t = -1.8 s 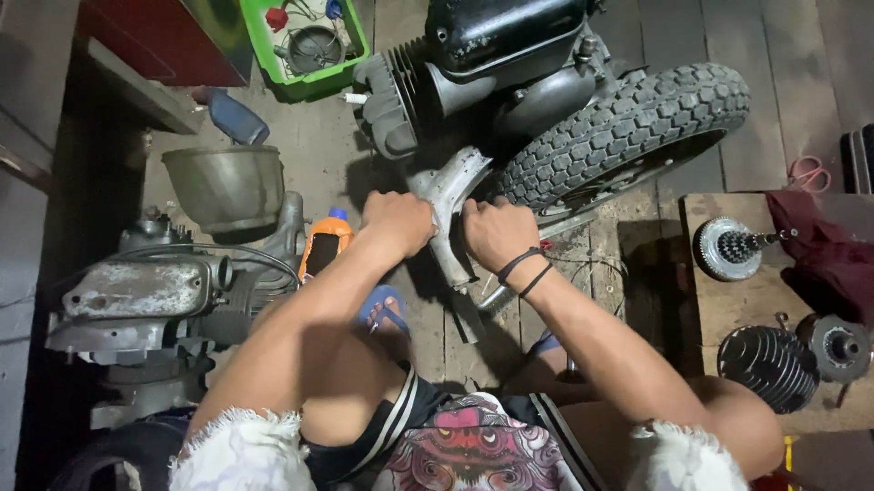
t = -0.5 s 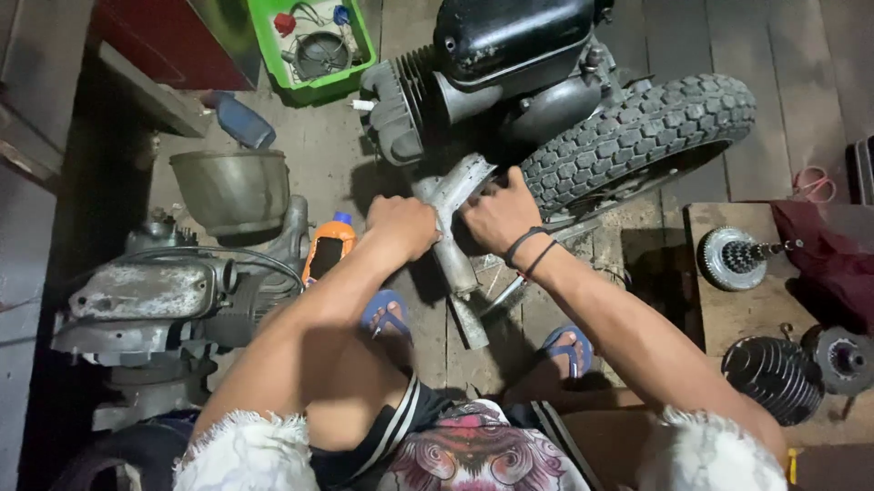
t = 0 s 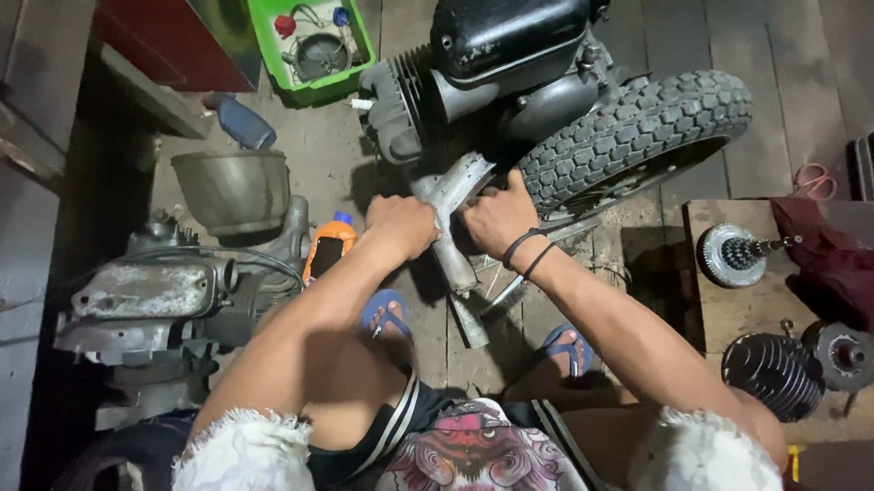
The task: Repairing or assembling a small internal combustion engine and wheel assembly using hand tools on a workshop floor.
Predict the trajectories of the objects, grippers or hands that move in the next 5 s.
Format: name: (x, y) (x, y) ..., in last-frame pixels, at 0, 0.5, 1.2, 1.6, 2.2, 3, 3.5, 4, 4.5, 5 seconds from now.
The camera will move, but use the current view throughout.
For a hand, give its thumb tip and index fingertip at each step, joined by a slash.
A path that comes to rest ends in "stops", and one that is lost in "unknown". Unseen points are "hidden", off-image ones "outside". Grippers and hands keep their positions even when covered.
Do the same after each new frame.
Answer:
right hand: (476, 210)/(476, 219) (477, 200)/(476, 201) (471, 207)/(471, 209) (472, 200)/(471, 202) (482, 232)/(484, 229) (474, 255)/(480, 255) (470, 248)/(478, 251) (476, 258)/(485, 261) (468, 238)/(471, 234) (468, 230)/(468, 227)

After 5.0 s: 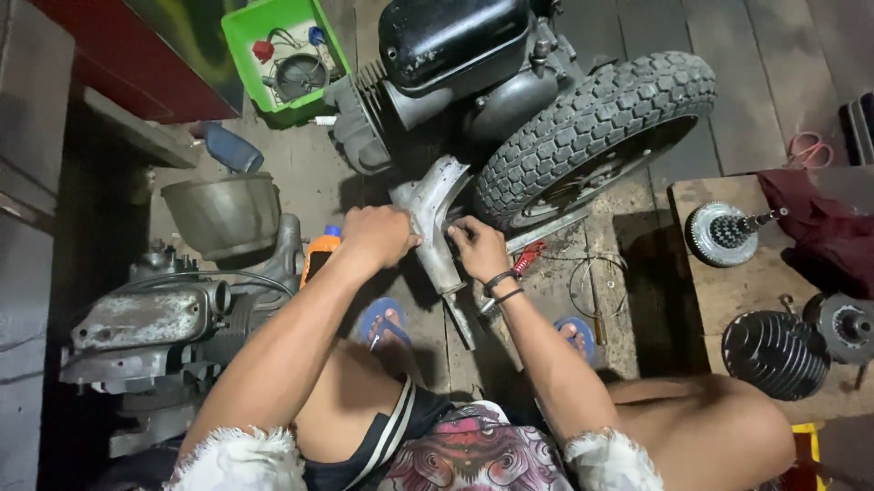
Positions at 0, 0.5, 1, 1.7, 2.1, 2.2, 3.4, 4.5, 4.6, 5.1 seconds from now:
small metal wrench: (452, 225) (451, 219) (451, 225) (454, 229) (456, 240) (462, 252) hidden hidden hidden hidden
left hand: (415, 241)/(397, 228) (413, 240)/(395, 227) (415, 241)/(396, 230) (413, 239)/(396, 224) (415, 236)/(399, 224) (412, 235)/(395, 226) (391, 220)/(382, 195) (385, 219)/(376, 198) (381, 220)/(375, 199) (374, 220)/(375, 195)
right hand: (454, 232)/(454, 229) (451, 224)/(452, 226) (458, 236)/(460, 231) (463, 239)/(464, 237) (466, 250)/(466, 249) (479, 252)/(483, 249) (455, 202)/(462, 211) (440, 163)/(443, 164) (419, 189)/(427, 182) (436, 182)/(447, 191)

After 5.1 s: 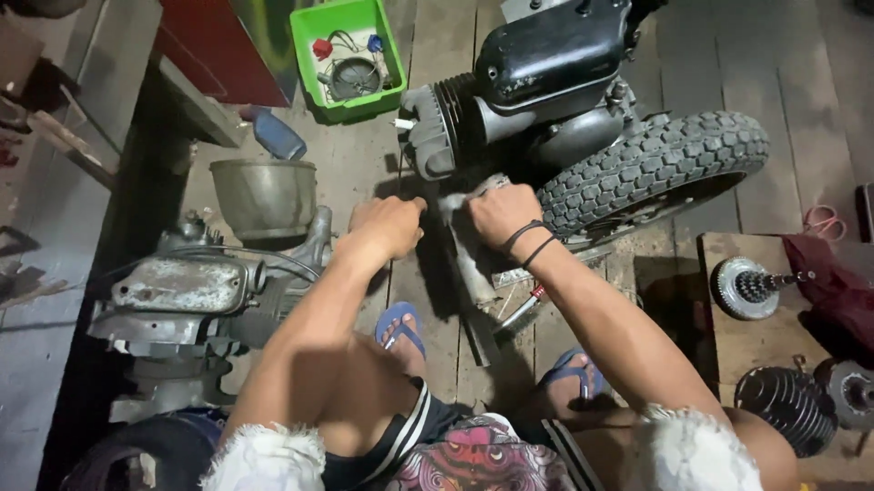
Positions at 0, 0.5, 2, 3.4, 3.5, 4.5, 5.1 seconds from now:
small metal wrench: hidden hidden hidden (503, 206) (502, 199) (500, 252) (478, 260)
left hand: (415, 231)/(418, 207) (412, 233)/(416, 210) (439, 235)/(437, 206) (425, 233)/(432, 211) (425, 233)/(432, 215) (428, 229)/(428, 205) (438, 234)/(433, 207)
right hand: (480, 204)/(486, 214) (511, 253)/(505, 255) (527, 182)/(525, 173) (533, 218)/(529, 212) (526, 214)/(522, 208) (529, 262)/(524, 260) (499, 274)/(501, 268)

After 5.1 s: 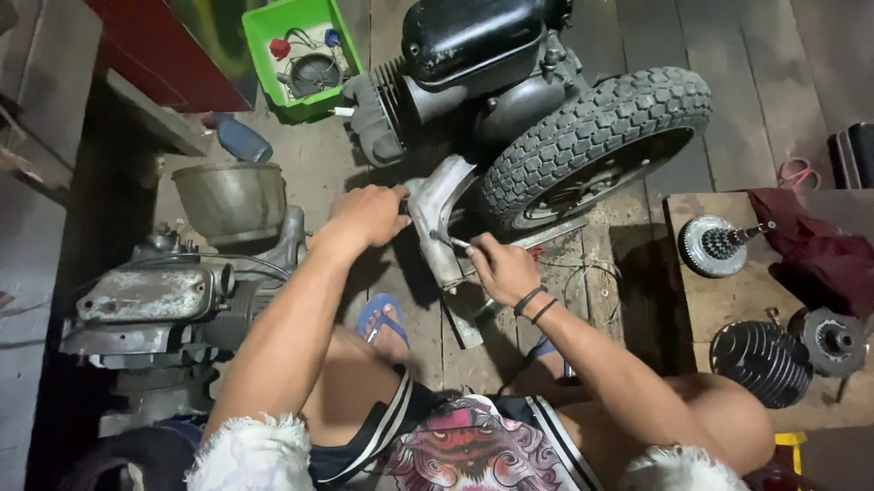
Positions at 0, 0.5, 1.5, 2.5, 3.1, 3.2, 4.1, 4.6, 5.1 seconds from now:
small metal wrench: (452, 241) (470, 220) (464, 237) (463, 240) (458, 242) (460, 236) (464, 225) (463, 236) (467, 230)
left hand: (405, 218)/(400, 192) (410, 220)/(409, 192) (421, 225)/(420, 198) (419, 222)/(419, 198) (421, 228)/(415, 211) (419, 230)/(417, 212) (419, 230)/(419, 211) (417, 227)/(416, 207) (420, 225)/(418, 204)
right hand: (474, 254)/(476, 247) (481, 239)/(483, 235) (476, 247)/(484, 250) (479, 252)/(483, 254) (468, 255)/(475, 254) (473, 251)/(478, 250) (475, 235)/(469, 242) stops

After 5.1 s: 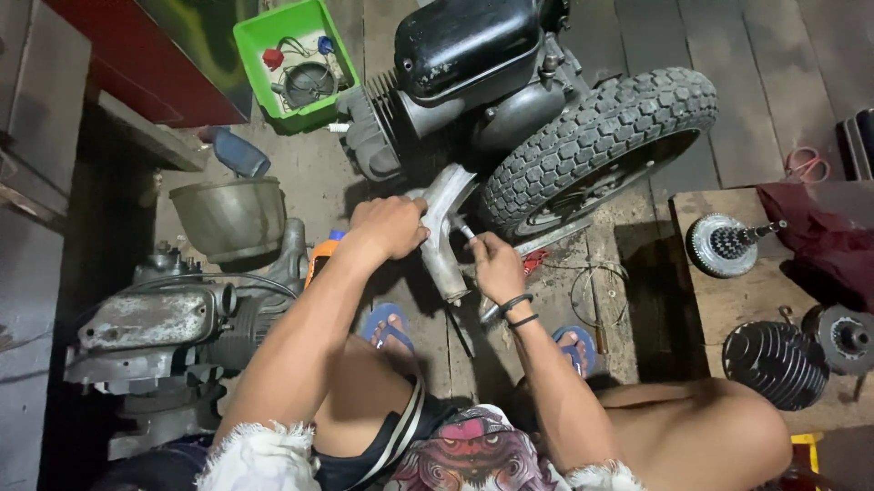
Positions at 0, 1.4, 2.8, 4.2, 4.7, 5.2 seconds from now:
right hand: (476, 244)/(471, 248) (473, 243)/(470, 246) (474, 239)/(468, 241) (472, 235)/(479, 237) stops

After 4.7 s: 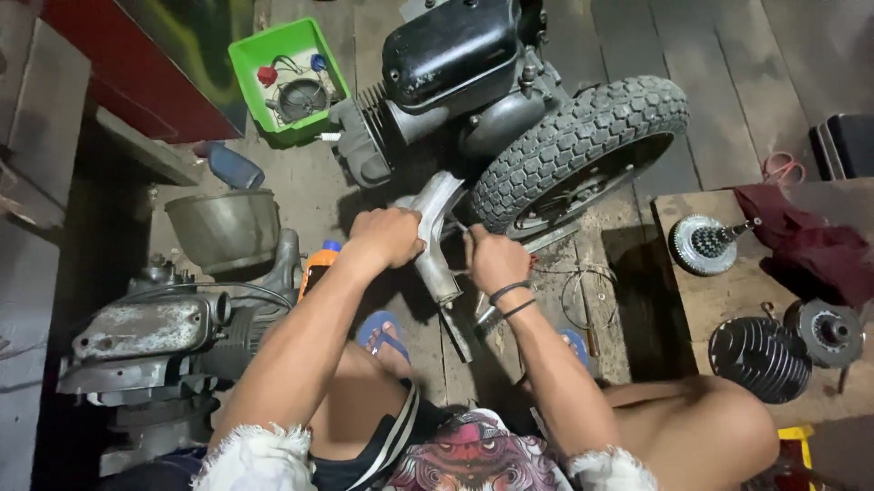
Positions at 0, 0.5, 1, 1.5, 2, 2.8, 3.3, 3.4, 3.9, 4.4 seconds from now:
small metal wrench: (460, 228) (463, 230) (458, 244) (473, 245) (465, 232) (455, 234) (646, 94) (707, 50) (616, 36) (624, 25)
left hand: (414, 243)/(411, 226) (415, 244)/(410, 226) (414, 244)/(412, 225) (409, 242)/(407, 225) (403, 235)/(398, 225) (398, 225)/(402, 200) (407, 255)/(385, 220) (418, 280)/(387, 250) (423, 280)/(402, 262) (412, 272)/(399, 249)
right hand: (470, 240)/(475, 239) (475, 246)/(477, 244) (468, 250)/(471, 251) (500, 255)/(503, 253) (497, 245)/(488, 239) (466, 255)/(468, 245) (633, 121)/(641, 98) (702, 65)/(698, 76) (626, 54)/(622, 60) (636, 40)/(641, 54)

